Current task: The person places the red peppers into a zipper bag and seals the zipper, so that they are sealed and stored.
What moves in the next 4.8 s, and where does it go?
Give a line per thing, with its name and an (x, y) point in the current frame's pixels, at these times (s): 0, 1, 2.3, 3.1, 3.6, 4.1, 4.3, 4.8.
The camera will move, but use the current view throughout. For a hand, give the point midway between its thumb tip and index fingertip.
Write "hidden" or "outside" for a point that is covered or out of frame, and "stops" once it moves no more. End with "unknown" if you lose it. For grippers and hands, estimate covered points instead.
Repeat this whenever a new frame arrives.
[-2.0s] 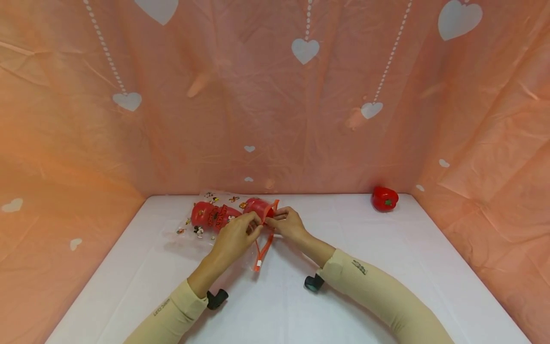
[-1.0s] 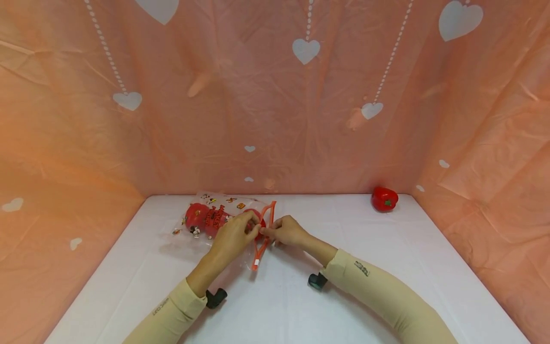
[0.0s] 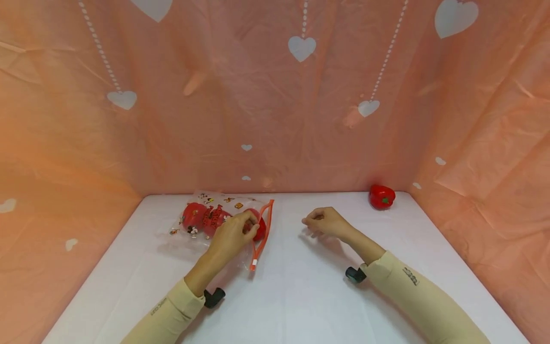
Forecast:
red bell pepper: (382, 197) (382, 197) (381, 197) (369, 198) (350, 202) (332, 210) (323, 215) (305, 223)
right hand: (300, 223) (360, 197) (383, 193) (370, 196) (353, 201) (336, 212) (328, 216) (309, 225)

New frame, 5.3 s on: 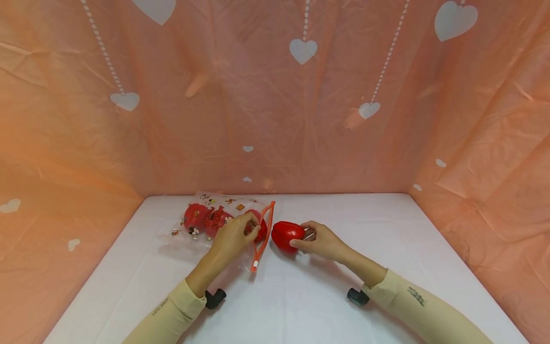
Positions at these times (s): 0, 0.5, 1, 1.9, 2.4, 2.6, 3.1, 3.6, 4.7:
red bell pepper: (288, 236) (275, 245) (270, 245) (280, 228) (276, 236) (274, 235) (269, 231) (261, 231) (246, 234)
right hand: (293, 237) (280, 245) (275, 245) (282, 231) (280, 236) (277, 236) (270, 231) (264, 232) (256, 240)

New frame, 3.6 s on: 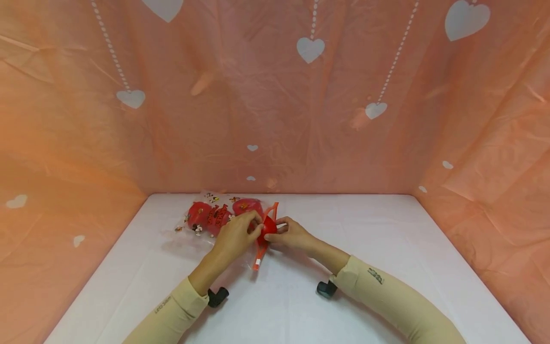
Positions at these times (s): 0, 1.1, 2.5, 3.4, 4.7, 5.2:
red bell pepper: (265, 230) (250, 233) stops
left hand: (259, 228) (260, 230) (240, 261) (241, 284) (244, 279) (244, 279)
right hand: (267, 232) (260, 239) (256, 272) (250, 273) (246, 271) (246, 272)

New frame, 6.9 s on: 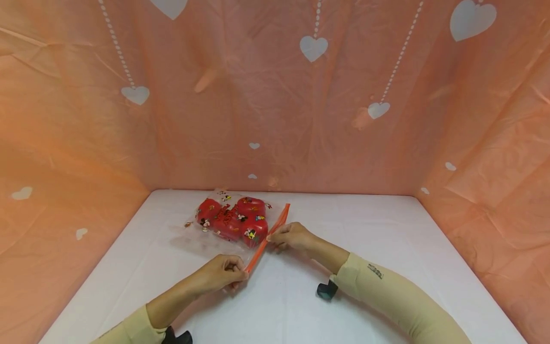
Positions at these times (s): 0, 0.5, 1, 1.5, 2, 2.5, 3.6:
right hand: (265, 242) (263, 242) (262, 240) (263, 238) (266, 234) (268, 229) (279, 214)

